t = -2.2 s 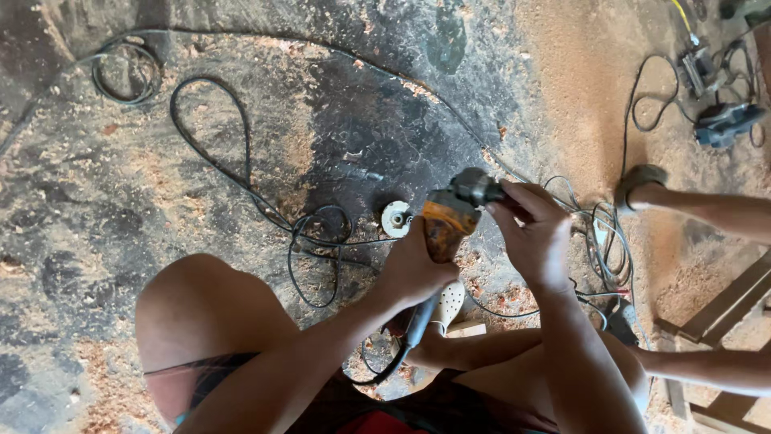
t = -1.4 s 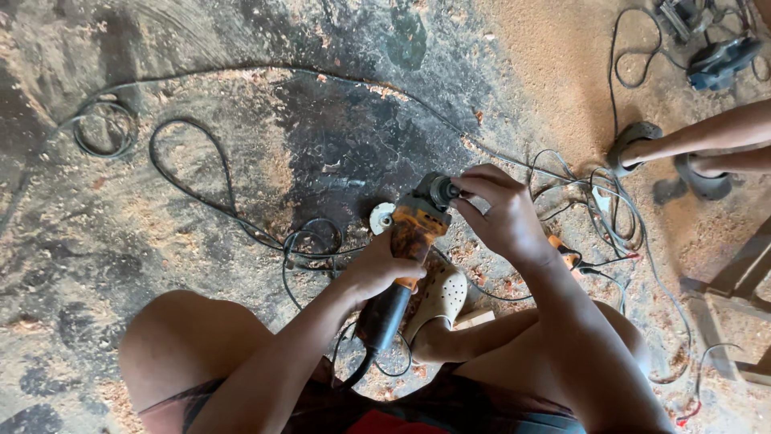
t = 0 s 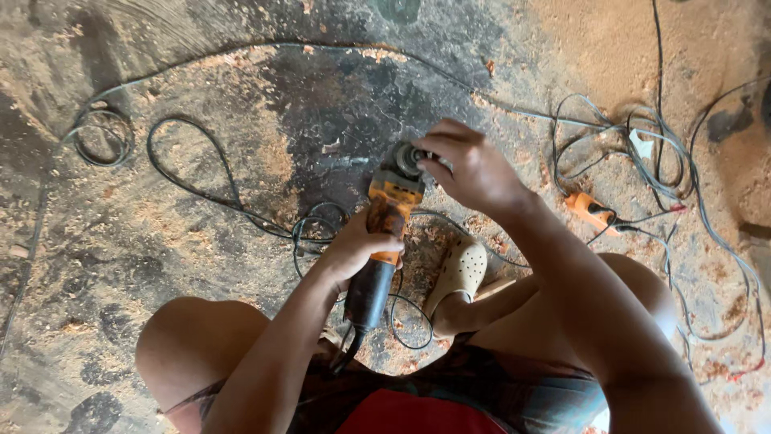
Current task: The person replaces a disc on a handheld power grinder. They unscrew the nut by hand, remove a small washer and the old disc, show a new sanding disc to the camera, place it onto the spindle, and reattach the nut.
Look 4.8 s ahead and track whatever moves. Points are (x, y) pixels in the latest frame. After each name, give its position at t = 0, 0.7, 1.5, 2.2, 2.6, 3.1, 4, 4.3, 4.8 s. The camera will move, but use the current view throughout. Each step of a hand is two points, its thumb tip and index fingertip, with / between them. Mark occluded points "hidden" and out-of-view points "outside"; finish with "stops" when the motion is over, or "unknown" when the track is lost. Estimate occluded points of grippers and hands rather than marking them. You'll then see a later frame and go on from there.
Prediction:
orange and black angle grinder: (384, 231) (369, 218) (350, 205) (352, 206) (360, 211) (361, 208) (368, 210) (371, 215) (372, 216)
sanding disc with orange back: (395, 193) (395, 193) (395, 193) (394, 184) (437, 148) (462, 196) (467, 185) (449, 171) (466, 183)
small metal lock nut: (418, 156) hidden hidden hidden (423, 189) stops
left hand: (401, 252)/(398, 222) (388, 229)/(386, 212) (367, 210)/(362, 193) (370, 212)/(365, 198) (378, 220)/(374, 198) (375, 229)/(383, 198) (383, 232)/(384, 199) stops
right hand: (419, 166)/(418, 145) (431, 142)/(433, 128) (414, 185)/(415, 182) (390, 186)/(399, 169) (438, 152)/(434, 123) (469, 207)/(467, 165) (466, 174)/(459, 152) (482, 154)/(461, 128) (542, 168)/(430, 166)

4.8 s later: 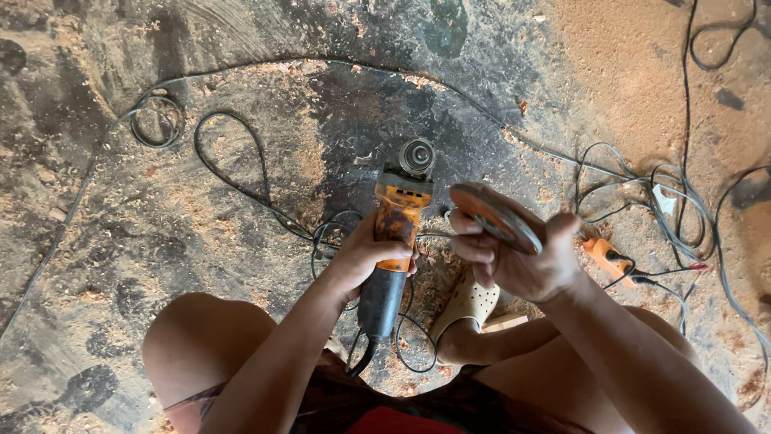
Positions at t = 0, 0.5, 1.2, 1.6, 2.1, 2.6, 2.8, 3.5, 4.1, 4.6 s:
orange and black angle grinder: (395, 236) (391, 240) (389, 240) (389, 240) (390, 242) (385, 241) (386, 242) (390, 253) (407, 267) (404, 274)
sanding disc with orange back: (495, 218) (531, 194) (574, 180) (567, 192) (553, 206) (589, 200) (604, 198) (515, 187) (294, 190) (297, 172)
left hand: (407, 256)/(407, 224) (403, 256)/(405, 225) (403, 256)/(406, 228) (403, 257)/(405, 232) (403, 261)/(405, 236) (400, 256)/(401, 235) (401, 256)/(402, 233) (405, 269)/(405, 242) (425, 280)/(420, 248) (421, 286)/(421, 259)
right hand: (578, 215)/(460, 196) (596, 184)/(455, 204) (602, 172)/(462, 195) (603, 173)/(469, 218) (598, 182)/(471, 253) (597, 185)/(455, 229) (592, 181)/(453, 226) (539, 215)/(477, 180) (449, 226)/(444, 153) (447, 233)/(435, 161)

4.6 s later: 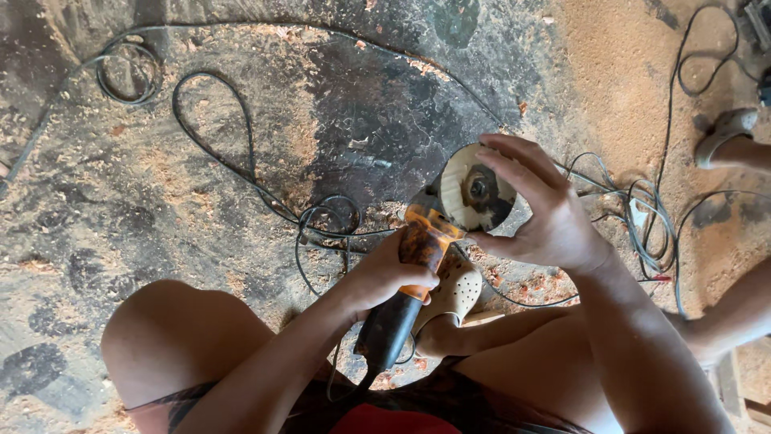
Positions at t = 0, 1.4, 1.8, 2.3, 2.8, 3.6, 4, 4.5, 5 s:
orange and black angle grinder: (416, 268) (413, 281) (414, 283) (414, 284) (414, 285) (414, 285) (410, 288) stops
sanding disc with orange back: (477, 188) (508, 205) (505, 203) (504, 196) (501, 198) (498, 199) (496, 197) (463, 228) (463, 230)
left hand: (435, 283)/(433, 253) (428, 305)/(433, 251) (427, 306)/(432, 251) (431, 304)/(436, 254) (431, 306)/(432, 254) (433, 304)/(432, 255) (432, 306)/(427, 260) (423, 307)/(428, 262) (420, 309)/(418, 256)
right hand: (474, 232)/(479, 155) (482, 278)/(521, 175) (475, 270)/(517, 170) (476, 263)/(522, 162) (472, 263)/(520, 158) (469, 267)/(514, 162) (468, 268)/(506, 163) (499, 252)/(532, 161) (562, 181)/(556, 153)

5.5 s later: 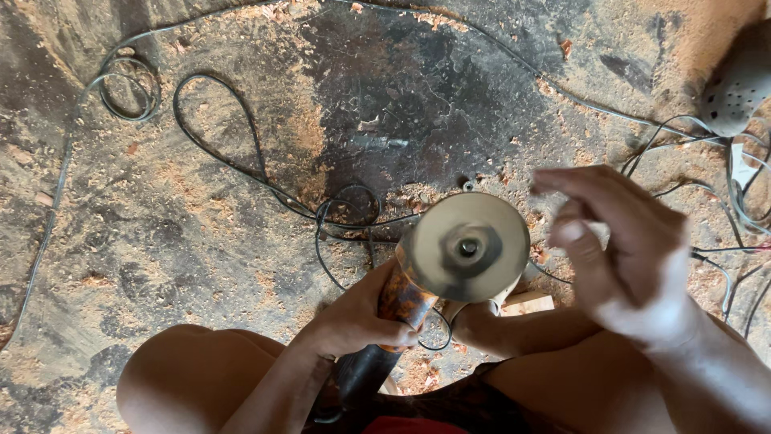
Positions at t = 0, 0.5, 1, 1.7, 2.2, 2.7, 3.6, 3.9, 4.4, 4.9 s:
orange and black angle grinder: (400, 311) (401, 309) (400, 306) (401, 303) (399, 301) (399, 302) (375, 286) (378, 276) (389, 281) (402, 282)
sanding disc with orange back: (469, 247) (469, 240) (469, 242) (469, 239) (467, 237) (467, 238) (427, 188) (423, 183) (434, 181) (457, 188)
small metal lock nut: (469, 186) (469, 186) (469, 186) (469, 186) (469, 186) (469, 186) (469, 186) (481, 167) (503, 134) hidden
left hand: (410, 343)/(423, 269) (411, 341)/(424, 269) (412, 337)/(421, 264) (412, 334)/(427, 266) (410, 335)/(419, 261) (411, 334)/(422, 262) (392, 308)/(403, 257) (392, 295)/(396, 237) (397, 300)/(411, 260) (416, 301)/(424, 247)
right hand: (560, 210)/(547, 177) (459, 314)/(486, 199) (460, 305)/(464, 208) (456, 312)/(471, 200) (467, 302)/(472, 204) (466, 303)/(472, 205) (487, 198)/(489, 184) (448, 195)/(453, 184) (517, 100)/(514, 98) (482, 254)/(514, 161)

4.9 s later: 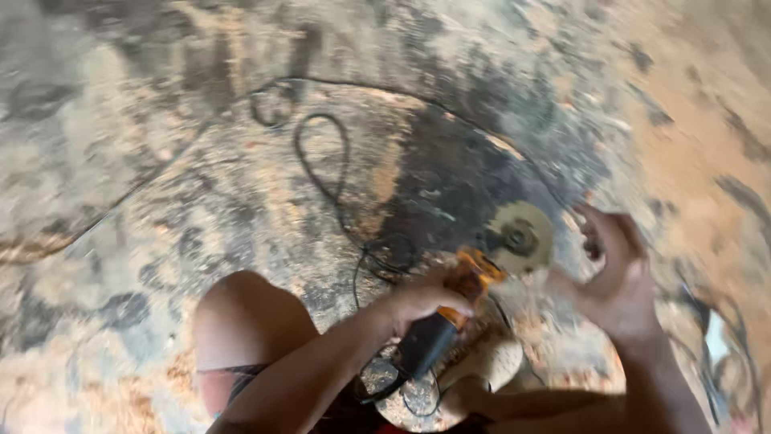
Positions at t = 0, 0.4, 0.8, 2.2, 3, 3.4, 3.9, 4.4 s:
sanding disc with orange back: (518, 237) (536, 241) stops
left hand: (471, 313)/(474, 282) (475, 325)/(478, 283) (475, 327)/(482, 290) (475, 333)/(477, 296) stops
right hand: (544, 272)/(573, 218) (517, 289)/(553, 200) (515, 294)/(561, 204) (513, 302)/(557, 207) (511, 303)/(555, 208) (511, 305)/(556, 207) (517, 297)/(560, 206) (517, 302)/(557, 209)

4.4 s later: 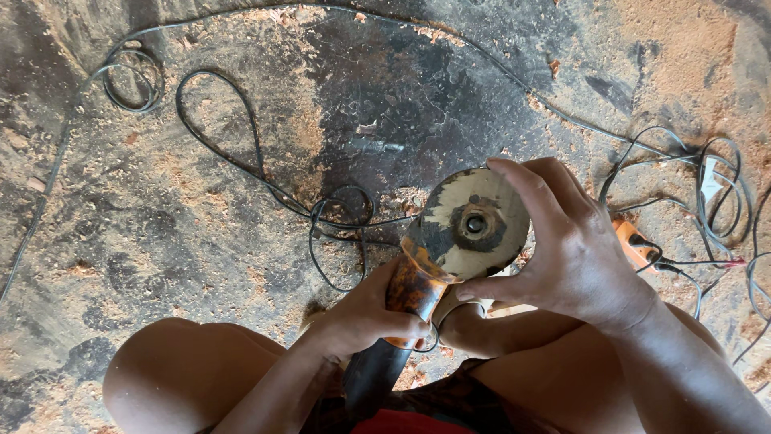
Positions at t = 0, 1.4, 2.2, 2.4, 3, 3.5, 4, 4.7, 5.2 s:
small metal lock nut: hidden (554, 177) (496, 218) (517, 221) (517, 208) (474, 206) (468, 226) (543, 213) (581, 193)
right hand: (461, 300)/(494, 168) (552, 195)/(553, 166) (499, 234)/(505, 213) (510, 233)/(511, 197) (517, 232)/(522, 190) (511, 223)/(512, 200) (483, 249)/(480, 219) (573, 211)/(532, 201) (628, 187)/(584, 174)

